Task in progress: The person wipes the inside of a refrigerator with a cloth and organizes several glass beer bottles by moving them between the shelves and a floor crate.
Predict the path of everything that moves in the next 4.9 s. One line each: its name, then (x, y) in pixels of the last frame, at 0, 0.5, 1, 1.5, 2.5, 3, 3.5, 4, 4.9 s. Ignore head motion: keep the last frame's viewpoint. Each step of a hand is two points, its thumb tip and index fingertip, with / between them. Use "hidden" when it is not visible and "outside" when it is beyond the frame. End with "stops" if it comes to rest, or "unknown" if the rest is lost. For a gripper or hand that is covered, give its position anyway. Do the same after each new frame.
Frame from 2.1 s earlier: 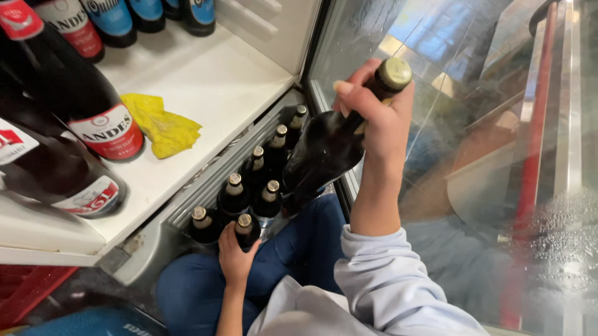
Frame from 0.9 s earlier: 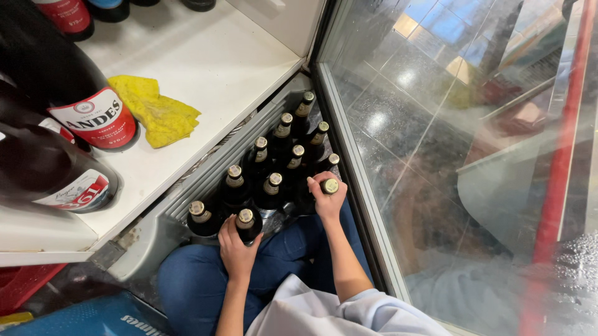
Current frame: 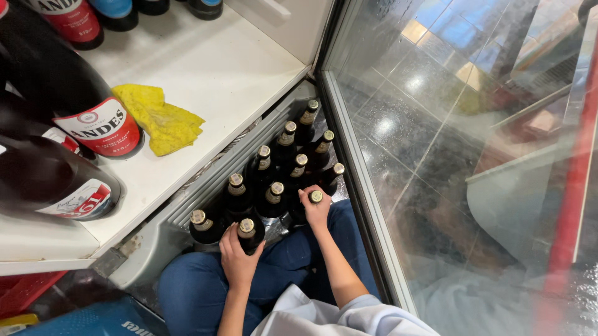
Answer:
yellow cloth: (161, 119) (161, 119) (159, 109) (164, 110) (179, 122) (180, 124) (177, 127) (181, 124) (175, 124)
Quilmes beer bottle with blue label: (206, 7) (206, 7) (206, 7) outside outside outside outside (71, 10) (71, 10)
Quilmes beer bottle with blue label: (114, 12) (114, 12) (114, 12) (114, 12) (114, 12) (114, 12) (114, 12) outside outside
left hand: (264, 245)/(236, 227) (257, 250)/(227, 234) (213, 142)/(196, 115) (207, 148)/(197, 125) (209, 149)/(208, 148) (208, 147)/(207, 148) (205, 149)/(203, 151) stops
right hand: (300, 193)/(304, 201) (329, 201)/(338, 186) (244, 86)/(254, 65) outside (154, 26)/outside (86, 52)/(120, 6) (71, 46)/outside outside outside

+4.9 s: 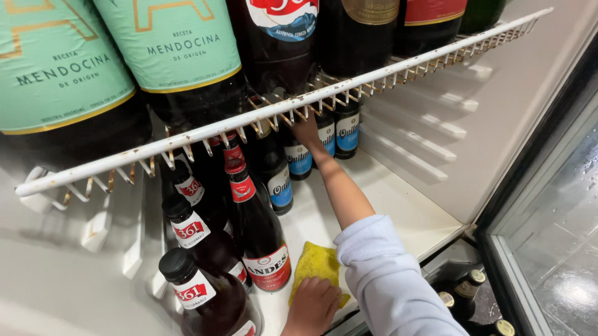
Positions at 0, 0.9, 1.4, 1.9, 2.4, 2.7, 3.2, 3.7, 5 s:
yellow cloth: (319, 269) (320, 272) (320, 271) (328, 269) (331, 266) (325, 271) (328, 270) (327, 271) outside
Quilmes beer bottle with blue label: (296, 149) (301, 194) (291, 192) stops
Quilmes beer bottle with blue label: (323, 133) (323, 133) (323, 133) (323, 133) (330, 137) (326, 132) (325, 128) (324, 128) (322, 232)
left hand: (340, 303)/(337, 301) (346, 301)/(344, 298) (344, 298)/(342, 297) (354, 295)/(346, 299) (365, 311)/(347, 301) (363, 322)/(341, 305) (368, 321)/(345, 305) (363, 319)/(344, 307) outside
right hand: (272, 112)/(287, 88) (285, 185)/(301, 149) (271, 174)/(292, 145) (343, 199)/(358, 179) (315, 166)/(343, 141) (310, 163)/(346, 139) (314, 154)/(344, 145) (308, 154)/(339, 139) (322, 300)/(337, 250)

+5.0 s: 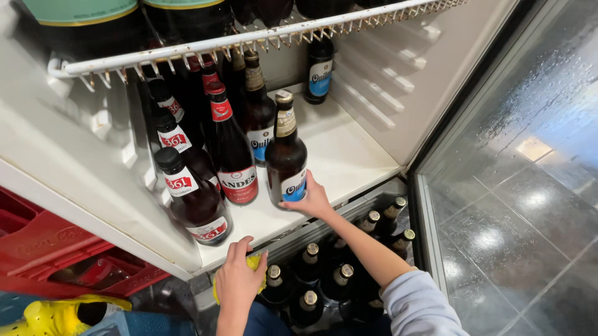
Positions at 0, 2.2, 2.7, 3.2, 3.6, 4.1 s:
yellow cloth: (245, 273) hidden hidden (244, 275) (242, 284) (298, 270)
Quilmes beer bottle with blue label: (287, 159) (237, 193) stops
Quilmes beer bottle with blue label: (319, 70) (323, 60) (316, 77) (309, 124) (283, 146) (280, 151)
right hand: (282, 209)/(298, 175) (304, 86)/(337, 75) (298, 104)/(328, 90) (294, 163)/(322, 142) (274, 197)/(301, 167) (302, 196)/(305, 167)

